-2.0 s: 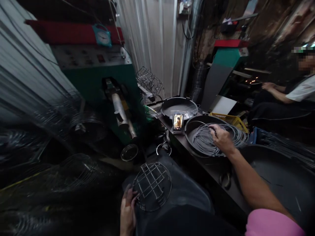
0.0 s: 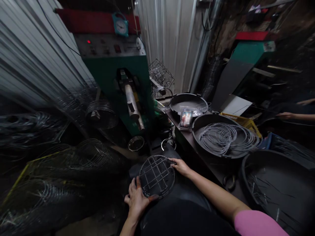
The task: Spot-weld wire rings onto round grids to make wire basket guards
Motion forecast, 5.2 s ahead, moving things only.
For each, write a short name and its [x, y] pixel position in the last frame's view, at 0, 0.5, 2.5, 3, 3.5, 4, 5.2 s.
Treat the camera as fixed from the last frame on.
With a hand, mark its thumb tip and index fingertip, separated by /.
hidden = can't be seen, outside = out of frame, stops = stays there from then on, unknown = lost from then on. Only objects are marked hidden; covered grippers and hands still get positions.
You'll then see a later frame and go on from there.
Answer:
thin wire ring: hidden hidden [163, 104] [168, 99] [174, 92] [191, 153] [191, 167]
left hand: [154, 194]/[137, 178] [150, 196]/[138, 178] [144, 194]/[135, 170] [144, 193]/[135, 170] [132, 177]/[129, 162] [121, 131]/[114, 127] [112, 141]/[112, 132]
right hand: [171, 166]/[167, 159] [171, 168]/[166, 162] [167, 114]/[168, 113] unknown

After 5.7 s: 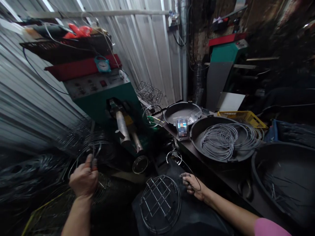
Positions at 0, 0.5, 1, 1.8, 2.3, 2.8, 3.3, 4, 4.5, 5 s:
thin wire ring: [190, 177] [170, 179] [160, 203] [161, 206] [161, 204] [161, 206] [161, 206] hidden hidden hidden
wire ring with crossbars: [85, 165] [89, 230] hidden hidden hidden hidden [133, 226] [124, 192] [145, 184] [152, 185]
left hand: [95, 160]/[90, 155] [92, 219]/[91, 208] [138, 218]/[139, 213] [140, 212]/[146, 214] [139, 205]/[140, 200] unknown
right hand: [183, 178]/[181, 177] [175, 176]/[174, 175] [167, 175]/[164, 175] [174, 184]/[169, 182] [172, 182]/[170, 178] [172, 183]/[168, 179] [173, 186]/[169, 179] [167, 182]/[165, 183] [166, 195]/[162, 191] [169, 178]/[167, 180]

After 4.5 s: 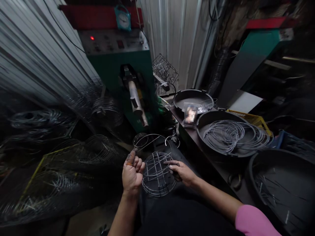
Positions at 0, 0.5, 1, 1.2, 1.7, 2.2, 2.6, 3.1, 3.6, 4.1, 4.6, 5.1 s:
wire ring with crossbars: [152, 153] [157, 156] [157, 169] [159, 168] [157, 168] [157, 170] stops
left hand: [135, 151]/[135, 153] [138, 158]/[140, 153] [145, 165]/[143, 160] [146, 167]/[144, 161] [144, 166]/[144, 161] [145, 166]/[145, 161] [146, 166]/[146, 162] [149, 177]/[143, 165] [157, 184]/[141, 166] [155, 185]/[141, 168] unknown
right hand: [168, 167]/[164, 164] [172, 155]/[169, 156] [171, 158]/[168, 153] [171, 158]/[168, 153] [169, 156]/[166, 153] [171, 159]/[166, 155] [172, 161]/[168, 158] [171, 163]/[168, 156] [171, 160]/[167, 155] [171, 177]/[169, 155] [174, 148]/[171, 144] [176, 145]/[176, 143]

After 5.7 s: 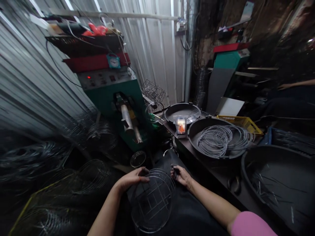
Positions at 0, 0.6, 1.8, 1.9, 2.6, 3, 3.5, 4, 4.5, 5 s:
round wire grid basket: [153, 201] [151, 208] [146, 159] [148, 159] [147, 158] [146, 161] [146, 161] [145, 158] [143, 156] [141, 154]
left hand: [148, 180]/[150, 173] [144, 194]/[146, 181] [145, 166]/[137, 156] [146, 166]/[139, 156] [149, 166]/[143, 155] [147, 166]/[141, 154] [145, 165]/[140, 154] [142, 162]/[138, 153] [141, 160]/[136, 151] [138, 158]/[133, 148]

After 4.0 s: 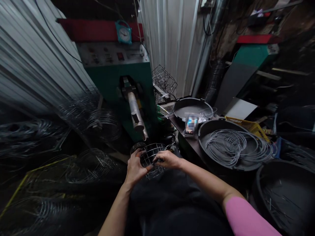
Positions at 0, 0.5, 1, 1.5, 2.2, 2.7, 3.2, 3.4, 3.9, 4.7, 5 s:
round wire grid basket: [153, 159] [151, 156] [148, 153] [146, 151] [146, 145] [144, 142] [144, 143] [144, 143] [146, 155] [154, 162] [155, 163]
left hand: [150, 163]/[145, 152] [148, 161]/[143, 149] [145, 158]/[140, 145] [145, 152]/[140, 141] [144, 146]/[137, 137] [143, 142]/[136, 134] [140, 147]/[130, 135] [138, 150]/[128, 142] [142, 162]/[129, 151] [155, 168]/[148, 155] [155, 169]/[150, 158]
right hand: [155, 164]/[152, 163] [153, 161]/[151, 161] [150, 156]/[147, 156] [148, 150]/[145, 150] [165, 149]/[163, 146] [176, 155]/[177, 156] [177, 151]/[177, 150] [178, 153]/[177, 153] [180, 158]/[178, 156] [164, 162]/[161, 157] [159, 162]/[156, 161]

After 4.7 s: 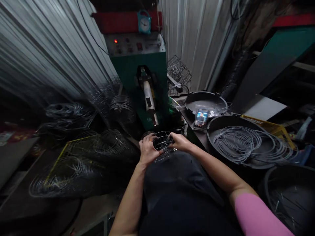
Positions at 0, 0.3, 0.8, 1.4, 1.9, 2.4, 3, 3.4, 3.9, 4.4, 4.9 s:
round wire grid basket: [162, 144] [162, 145] [162, 146] [159, 140] [158, 137] [156, 131] [154, 128] [152, 129] [153, 138] [160, 144] [161, 144]
left hand: [162, 150]/[157, 138] [162, 151]/[159, 140] [161, 151]/[157, 140] [157, 144]/[156, 134] [155, 136]/[153, 127] [156, 132]/[151, 124] [154, 128]/[149, 121] [149, 136]/[137, 129] [148, 143]/[138, 134] [160, 149]/[157, 138] [158, 148]/[155, 136]
right hand: [170, 146]/[168, 141] [166, 145]/[163, 144] [166, 150]/[160, 148] [161, 143]/[159, 143] [157, 134]/[155, 134] [161, 129]/[162, 126] [184, 145]/[184, 145] [184, 139]/[184, 139] [182, 154]/[180, 153] [167, 147]/[164, 143] [164, 148]/[159, 146]

